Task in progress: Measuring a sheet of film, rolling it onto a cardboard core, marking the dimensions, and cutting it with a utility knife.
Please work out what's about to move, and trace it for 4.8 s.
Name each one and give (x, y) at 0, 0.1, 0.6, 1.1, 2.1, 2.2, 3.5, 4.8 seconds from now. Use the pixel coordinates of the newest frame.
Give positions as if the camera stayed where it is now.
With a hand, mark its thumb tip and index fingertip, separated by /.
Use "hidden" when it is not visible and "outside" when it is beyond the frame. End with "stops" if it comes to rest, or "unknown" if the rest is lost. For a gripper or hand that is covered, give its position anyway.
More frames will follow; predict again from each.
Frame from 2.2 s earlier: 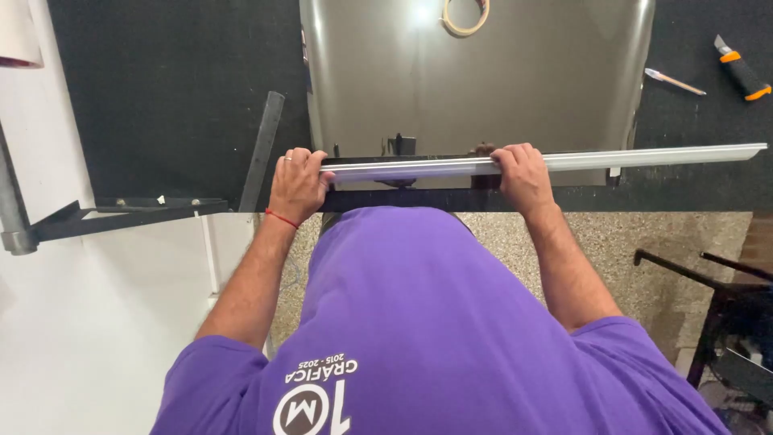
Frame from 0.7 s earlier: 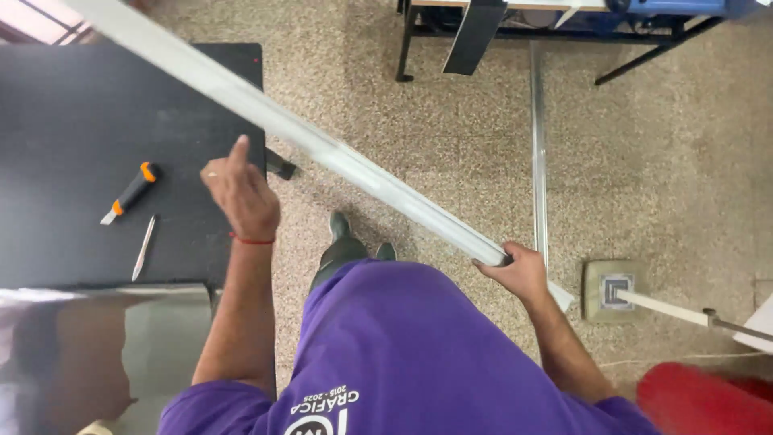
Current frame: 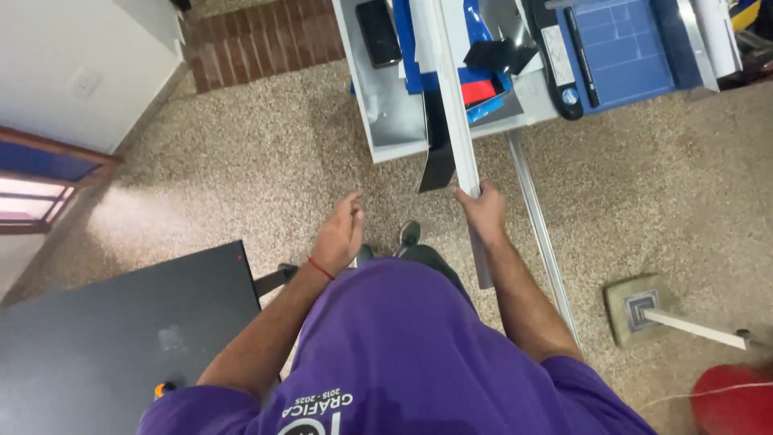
long aluminum straightedge: (452, 103) (455, 87) (456, 54) (449, 65) stops
wide dark film scrap: (502, 42) (502, 42) (502, 42) (502, 42) (529, 76) (528, 80) (526, 83) outside
left hand: (361, 214)/(360, 191) (369, 195)/(371, 179) (403, 148)/(408, 147) (399, 146)/(407, 137) (395, 144)/(399, 141) (396, 146)/(399, 141) (401, 150)/(405, 143) (369, 275)/(363, 274)
right hand: (451, 190)/(472, 192) (451, 170)/(472, 173) (461, 142)/(481, 133) (468, 132)/(477, 127) (531, 144)/(540, 126) (530, 146)/(543, 126) (529, 146)/(541, 119) (387, 107)/(386, 103)

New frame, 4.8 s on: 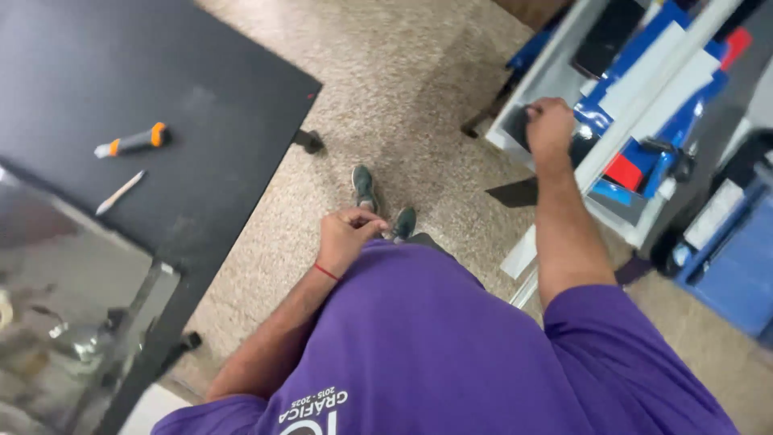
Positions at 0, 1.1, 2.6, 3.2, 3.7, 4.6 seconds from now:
masking tape roll: (4, 312) (4, 312) (4, 312) (40, 287) outside (82, 357)
long narrow tinted film strip: (135, 338) (135, 338) outside outside outside outside
left hand: (385, 223)/(381, 218) (176, 401)/(174, 401) outside outside outside (66, 380)/(8, 381)
right hand: (529, 109)/(532, 106) (176, 323)/(154, 312) (29, 377)/(10, 366) (67, 286)/(59, 282) outside/(0, 396) (110, 355)/(105, 356)

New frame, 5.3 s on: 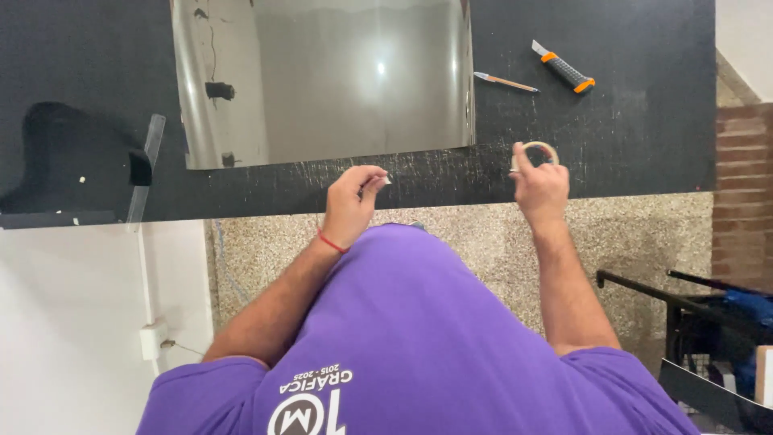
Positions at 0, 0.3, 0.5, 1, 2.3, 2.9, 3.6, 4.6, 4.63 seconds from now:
large tinted film sheet: (324, 66) (324, 66) (324, 66) (324, 66) (342, 96) (318, 97) (315, 110) (320, 82) (317, 81)
masking tape roll: (536, 160) (555, 158) stops
small piece of masking tape: (386, 180) (418, 203) (434, 209) (503, 202) stops
left hand: (384, 179)/(386, 174) (409, 206)/(416, 168) (429, 212)/(444, 171) (418, 178)/(416, 143) (348, 183)/(319, 163) (388, 176)/(368, 149) (326, 218)/(333, 216) (302, 171)/(308, 171) (301, 170)/(308, 170)
right hand: (511, 169)/(515, 144) (492, 171)/(507, 144) (431, 217)/(435, 204) (499, 202)/(502, 211) (465, 174)/(482, 140) (353, 230)/(346, 201) (443, 178)/(438, 177) (351, 187)/(334, 159) (351, 188)/(337, 163)

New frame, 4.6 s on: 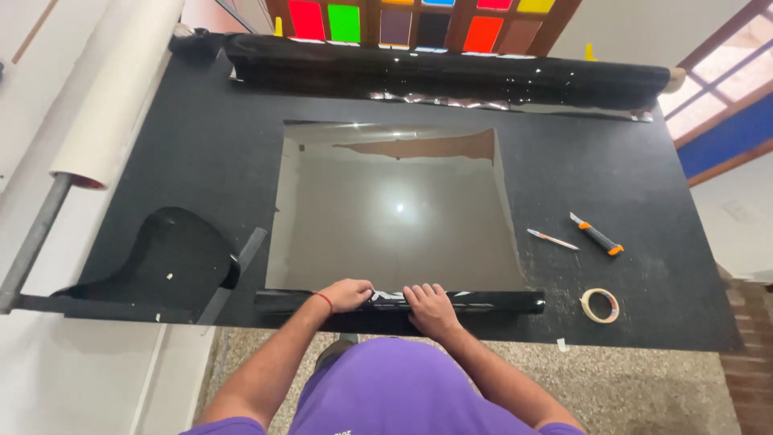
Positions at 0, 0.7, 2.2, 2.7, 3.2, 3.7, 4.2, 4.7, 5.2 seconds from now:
large tinted film sheet: (396, 220) (390, 217) (399, 225) (406, 223) (396, 232) (402, 230) (403, 233) (405, 237) (402, 244)
left hand: (372, 291)/(373, 292) (381, 298)/(385, 291) (382, 306)/(389, 300) (385, 301)/(394, 293) (389, 299)/(397, 287) (387, 295)/(394, 286) (390, 304)/(401, 289) (388, 296)/(398, 282) (389, 296)/(393, 284)
right hand: (413, 314)/(405, 288) (401, 309)/(402, 294) (414, 303)/(406, 294) (413, 299)/(408, 288) (416, 304)/(411, 295) (415, 303)/(408, 289) (419, 299)/(409, 282) (414, 298)/(411, 282) (415, 293)/(410, 282)

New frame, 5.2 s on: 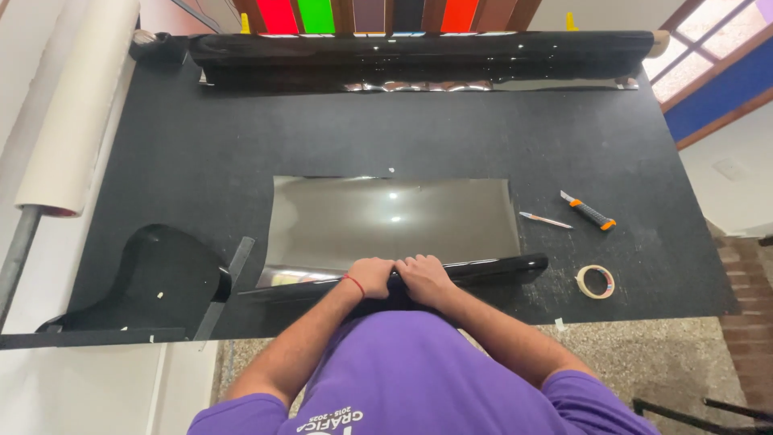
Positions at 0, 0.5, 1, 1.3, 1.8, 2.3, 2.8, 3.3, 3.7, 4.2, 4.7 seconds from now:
large tinted film sheet: (393, 236) (392, 240) (393, 245) (395, 241) (400, 246) (403, 253) (400, 260) (405, 264) (407, 260) (404, 264) (408, 259)
left hand: (384, 289)/(388, 277) (381, 281)/(389, 271) (384, 277)/(390, 270) (386, 273)/(392, 266) (388, 273)/(392, 264) (389, 267)/(395, 259) (385, 269)/(390, 263) (388, 270)/(394, 259) (394, 257)/(397, 255) (390, 272)/(392, 261) (394, 270)/(396, 259)
right hand: (410, 284)/(404, 273) (411, 287)/(403, 272) (408, 288)/(405, 273) (411, 284)/(407, 267) (420, 275)/(412, 260) (414, 278)/(411, 260) (415, 280)/(409, 258) (420, 276)/(417, 261) (417, 278)/(414, 261) (417, 283)/(413, 259) (424, 272)/(420, 256)

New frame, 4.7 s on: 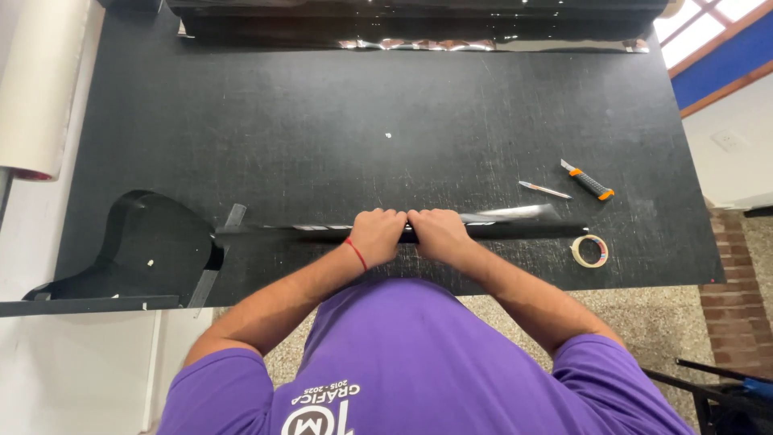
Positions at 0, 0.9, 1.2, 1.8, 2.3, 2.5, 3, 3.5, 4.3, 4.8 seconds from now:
large tinted film sheet: (407, 230) (403, 229) (404, 229) (404, 227) (391, 224) (406, 132) (540, 139) (539, 149) (529, 158) (526, 135)
left hand: (392, 241)/(395, 230) (394, 242)/(392, 226) (393, 232)/(393, 223) (392, 228)/(396, 222) (413, 211)/(406, 216) (443, 240)/(449, 219) (343, 179)/(382, 174) (349, 188)/(377, 186) (355, 200)/(386, 209) (365, 190)/(368, 193)
right hand: (423, 243)/(419, 227) (422, 241)/(414, 222) (419, 242)/(414, 222) (419, 243)/(418, 223) (421, 234)/(424, 218) (440, 179)/(452, 173) (569, 103)/(573, 113) (567, 115)/(568, 126) (547, 133)/(552, 129) (475, 162)/(494, 149)

